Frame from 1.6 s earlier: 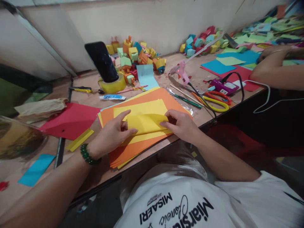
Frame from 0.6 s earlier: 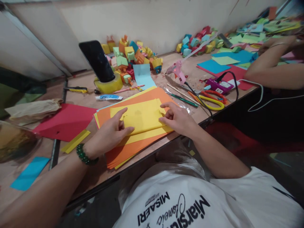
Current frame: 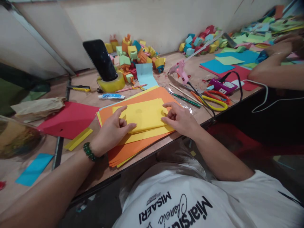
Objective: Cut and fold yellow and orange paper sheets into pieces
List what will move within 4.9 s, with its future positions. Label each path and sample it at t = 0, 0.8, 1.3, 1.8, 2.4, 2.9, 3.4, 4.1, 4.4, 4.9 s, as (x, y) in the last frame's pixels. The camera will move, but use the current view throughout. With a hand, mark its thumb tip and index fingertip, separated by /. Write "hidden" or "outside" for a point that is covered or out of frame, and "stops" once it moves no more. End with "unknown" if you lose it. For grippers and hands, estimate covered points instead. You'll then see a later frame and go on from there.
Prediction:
small folded yellow paper: (145, 120) (146, 120) (142, 121) (142, 121) (139, 120) (145, 121) (140, 122) (134, 119) (137, 119) (141, 121)
green utility knife: (186, 100) (186, 100) (186, 100) (186, 100) (186, 100) (186, 100) (186, 100) (186, 100) (181, 97) (185, 98)
left hand: (136, 123)/(127, 107) (135, 127)/(132, 108) (137, 136)/(143, 132) (139, 136)/(143, 132) (127, 139)/(137, 138) (129, 142)/(136, 140) (127, 147)/(135, 141) (122, 146)/(132, 133) (129, 135)/(133, 129) (150, 127)/(142, 112)
right hand: (164, 118)/(162, 108) (164, 118)/(159, 107) (157, 126)/(151, 127) (157, 133)/(158, 134) (152, 131)/(147, 133) (176, 126)/(170, 129) (157, 139)/(148, 128) (147, 142)/(143, 130) (179, 104)/(178, 102) (193, 100)/(189, 103)

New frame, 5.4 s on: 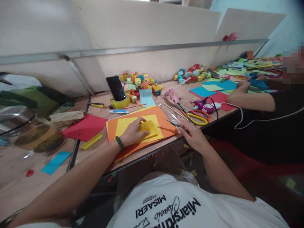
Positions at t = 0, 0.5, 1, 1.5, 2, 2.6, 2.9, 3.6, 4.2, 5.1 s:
small folded yellow paper: (143, 130) (145, 131) (145, 133) (145, 134) (144, 133) (143, 132) (143, 134) (144, 134) (145, 132) (138, 136)
green utility knife: (179, 126) (172, 137) (173, 138) (173, 138) (167, 141) (157, 145) (158, 144) (144, 147) (175, 115) (172, 122)
left hand: (149, 131)/(145, 122) (149, 130)/(149, 117) (151, 135)/(156, 127) (151, 135)/(156, 127) unknown
right hand: (180, 128)/(176, 126) (173, 138)/(169, 136) (172, 139)/(169, 137) (173, 139)/(169, 137) (169, 142)/(164, 140) (161, 145)/(157, 143) (161, 145)/(157, 143) (148, 147)/(143, 146) (178, 119)/(174, 115) (150, 141)/(146, 137)

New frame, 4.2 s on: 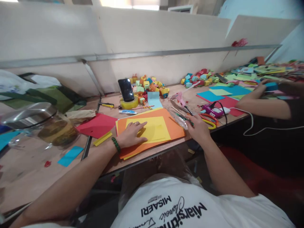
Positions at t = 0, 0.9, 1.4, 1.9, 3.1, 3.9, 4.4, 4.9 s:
small folded yellow paper: (153, 132) (147, 136) (131, 125) (119, 127) (102, 128) stops
larger yellow paper sheet: (147, 125) (147, 125) (147, 131) (149, 133) (148, 131) (140, 112) (142, 115) (143, 112)
green utility knife: (183, 118) (180, 124) stops
left hand: (147, 138)/(147, 123) (147, 135)/(145, 134) (130, 123)/(131, 121) (129, 124)/(125, 118) (147, 134)/(141, 137) (138, 108)/(135, 109) stops
right hand: (186, 121)/(182, 117) (157, 142)/(154, 138) (162, 143)/(159, 133) (169, 139)/(167, 141) (147, 128)/(155, 123) (147, 92)/(149, 81) (139, 105)/(142, 99) (138, 107)/(144, 99)

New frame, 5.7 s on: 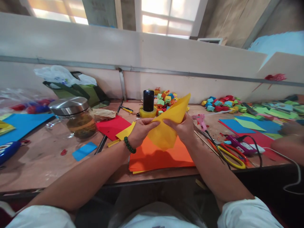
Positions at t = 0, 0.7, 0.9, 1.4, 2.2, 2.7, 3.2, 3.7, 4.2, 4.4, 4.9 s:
larger yellow paper sheet: (166, 125) (167, 128) (166, 136) (156, 136) (156, 138) (157, 139) (158, 134) (159, 128) (158, 130) (158, 130) (157, 127)
left hand: (163, 122)/(162, 122) (165, 124)/(163, 125) (166, 127)/(163, 127) (155, 129)/(146, 133) (156, 130)/(150, 130) (156, 130)/(151, 130) (157, 127)/(152, 127) (157, 121)/(152, 122) (157, 121)/(151, 121) stops
right hand: (163, 120)/(169, 113) (179, 109)/(177, 109) (184, 106)/(182, 108) (175, 113)/(178, 104) (177, 112)/(180, 103) (185, 104)/(184, 100) (175, 113)/(177, 104) (179, 111)/(183, 101) (186, 108)/(190, 97) (187, 106)/(191, 97) (186, 107)/(197, 94)

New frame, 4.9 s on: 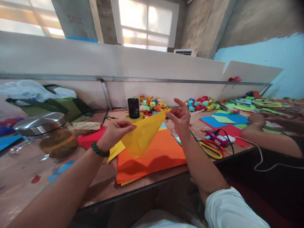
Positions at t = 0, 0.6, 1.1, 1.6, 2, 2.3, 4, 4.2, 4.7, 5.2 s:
larger yellow paper sheet: (142, 134) (144, 145) (141, 156) (142, 157) (149, 143) (149, 145) (149, 146) (149, 146) (144, 149) (142, 150)
left hand: (140, 127)/(134, 129) (140, 131)/(136, 133) (145, 141)/(141, 143) (145, 139)/(144, 139) (155, 148)/(153, 152) (157, 155)/(149, 159) (154, 174)/(149, 164) (154, 175)/(149, 165) (155, 193)/(147, 171) (149, 190)/(144, 170)
right hand: (166, 112)/(174, 100) (176, 109)/(178, 98) (148, 137)/(142, 129) (148, 136)/(143, 128) (150, 135)/(146, 131) (150, 137)/(146, 133) (170, 135)/(167, 124) (167, 129)/(164, 125) (150, 144)/(149, 146) (148, 160)/(150, 145)

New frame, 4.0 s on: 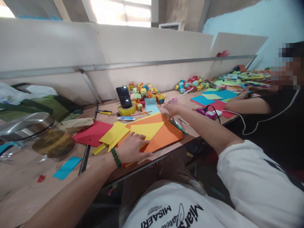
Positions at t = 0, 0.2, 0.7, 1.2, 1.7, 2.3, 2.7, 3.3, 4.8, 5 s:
larger yellow paper sheet: (145, 132) (145, 132) (141, 135) (139, 137) (143, 135) (142, 140) (148, 130) (140, 111) (152, 141) (154, 142)
left hand: (153, 154)/(148, 148) (153, 155)/(148, 148) (156, 168)/(147, 153) (150, 168)/(144, 153) (149, 168)/(143, 155) (138, 141)/(135, 126) (143, 129)/(137, 141) (121, 129)/(143, 116) (138, 147)/(144, 145) (133, 149)/(144, 145)
right hand: (164, 119)/(160, 109) (160, 114)/(157, 110) (146, 131)/(145, 133) (146, 144)/(146, 131) (162, 123)/(161, 118) (152, 131)/(156, 126) (160, 108)/(162, 90) (174, 118)/(174, 118) (161, 144)/(150, 141) (164, 147)/(152, 146)

